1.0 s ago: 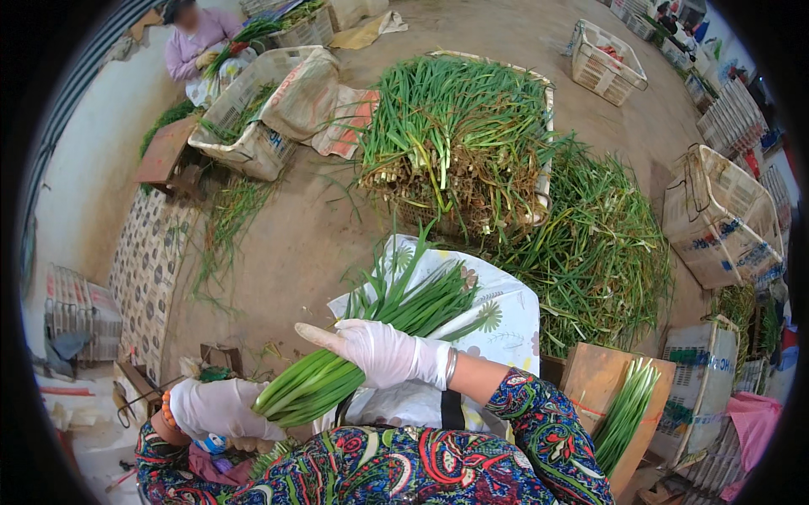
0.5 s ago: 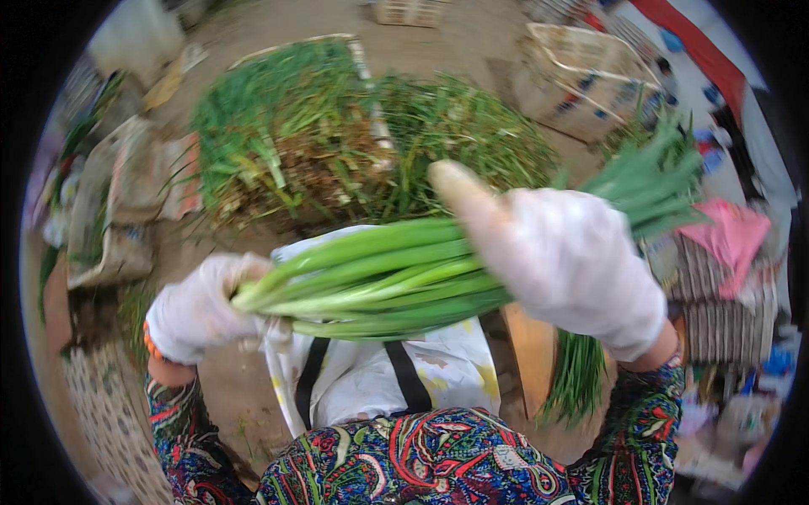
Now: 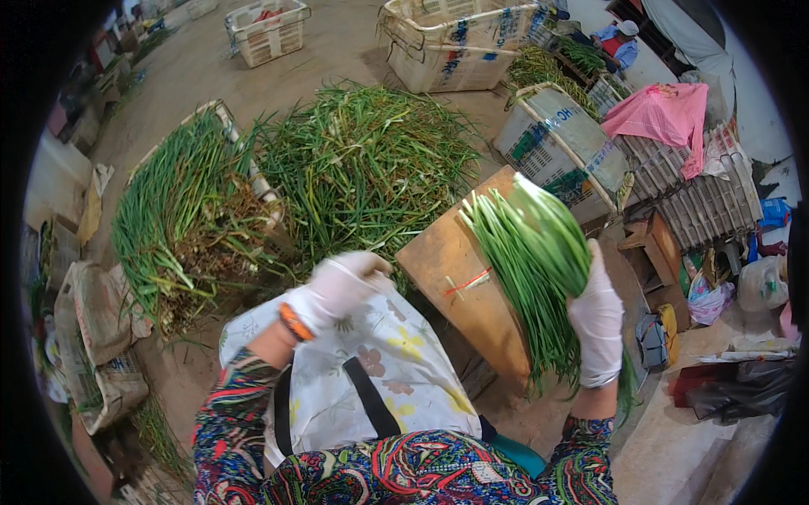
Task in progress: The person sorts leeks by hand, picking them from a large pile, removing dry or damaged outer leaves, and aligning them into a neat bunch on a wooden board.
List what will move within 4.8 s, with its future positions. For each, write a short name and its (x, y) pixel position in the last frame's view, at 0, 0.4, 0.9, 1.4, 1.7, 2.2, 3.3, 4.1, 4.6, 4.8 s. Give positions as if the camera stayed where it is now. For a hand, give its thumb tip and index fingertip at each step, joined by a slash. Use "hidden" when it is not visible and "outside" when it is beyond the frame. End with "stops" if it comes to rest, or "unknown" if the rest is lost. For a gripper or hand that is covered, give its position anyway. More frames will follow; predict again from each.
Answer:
bunch of trimmed green leeks: (569, 265) (552, 257) (522, 275) (523, 274) (524, 274) (534, 272) (529, 288) stops
red tying string: (473, 282) (477, 279) (478, 290) (494, 301) stops
left hand: (384, 281)/(386, 266) (456, 298)/(453, 289) (457, 310)/(451, 304) (513, 246)/(523, 225) (513, 250)/(524, 225) (520, 243)/(527, 220) (526, 264)/(532, 244) (517, 272)/(523, 252) (520, 272)/(534, 251) (519, 271)/(525, 257)
right hand: (578, 293)/(599, 241) (543, 258)/(567, 214) (500, 261)/(536, 230) (506, 276)/(550, 243) (506, 281)/(548, 247) (564, 274)/(571, 259) (546, 326)/(556, 305) (585, 329)/(571, 330) (600, 329)/(582, 328) (596, 345)/(579, 342)

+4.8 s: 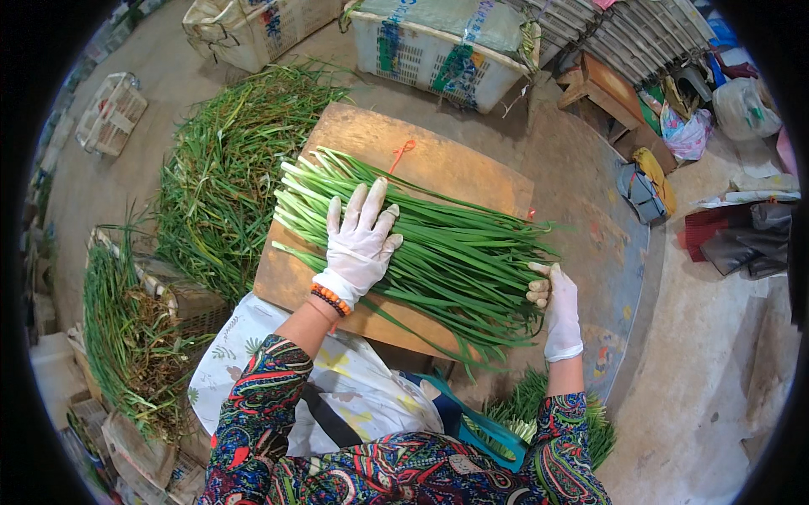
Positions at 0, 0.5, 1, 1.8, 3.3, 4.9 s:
left hand: (394, 233)/(394, 211) (394, 234)/(395, 212) (397, 233)/(395, 210) (397, 227)/(417, 196) (397, 230)/(414, 201) (392, 238)/(397, 195)
right hand: (558, 264)/(535, 266) (528, 267)/(522, 258) (528, 253)/(517, 253) (549, 238)/(537, 237) (551, 227)/(546, 229) (647, 183)/(627, 208)

